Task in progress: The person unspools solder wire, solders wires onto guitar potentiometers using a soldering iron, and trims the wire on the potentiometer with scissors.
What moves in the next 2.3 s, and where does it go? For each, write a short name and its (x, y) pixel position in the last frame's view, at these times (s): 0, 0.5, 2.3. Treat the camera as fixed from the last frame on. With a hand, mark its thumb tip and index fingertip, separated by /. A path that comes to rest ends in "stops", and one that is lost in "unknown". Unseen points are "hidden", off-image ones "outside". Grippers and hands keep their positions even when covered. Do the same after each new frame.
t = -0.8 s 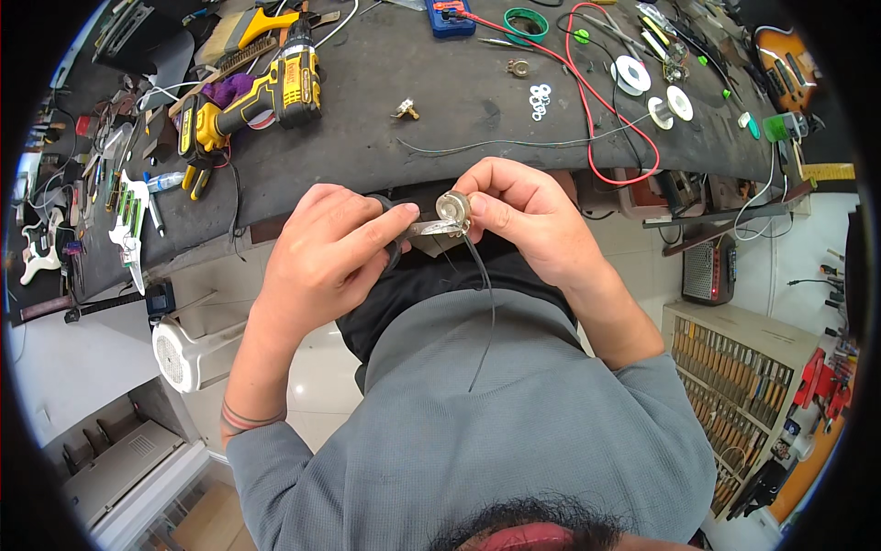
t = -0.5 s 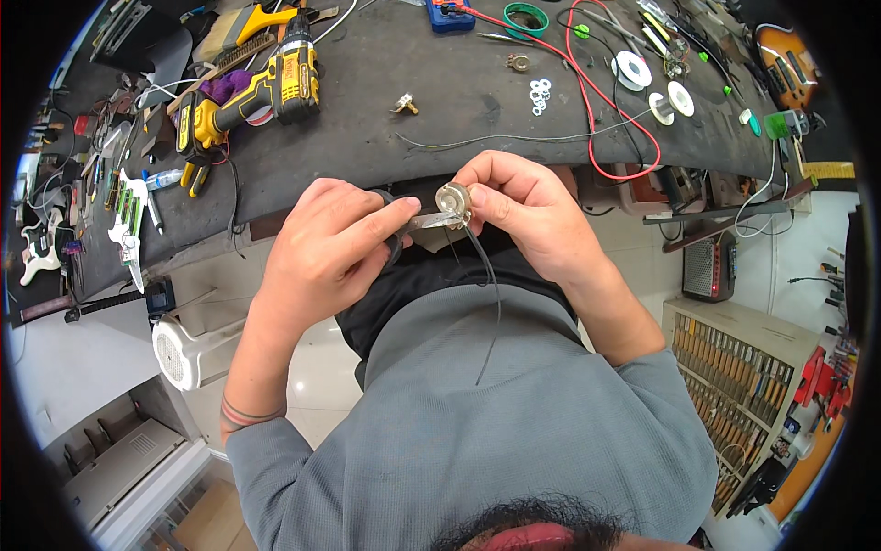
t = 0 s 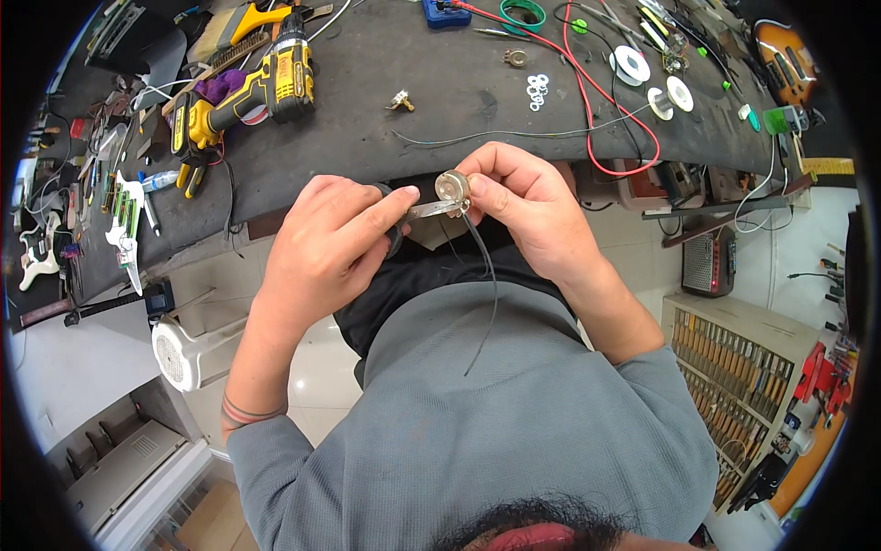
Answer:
metal potentiometer with attached wire: (452, 189) (456, 191) (498, 159)
left hand: (375, 234)/(413, 193) (375, 233)/(417, 193) (279, 80)/(287, 69)
right hand: (467, 177)/(449, 185) (470, 181)/(455, 184) (502, 170)/(513, 166)

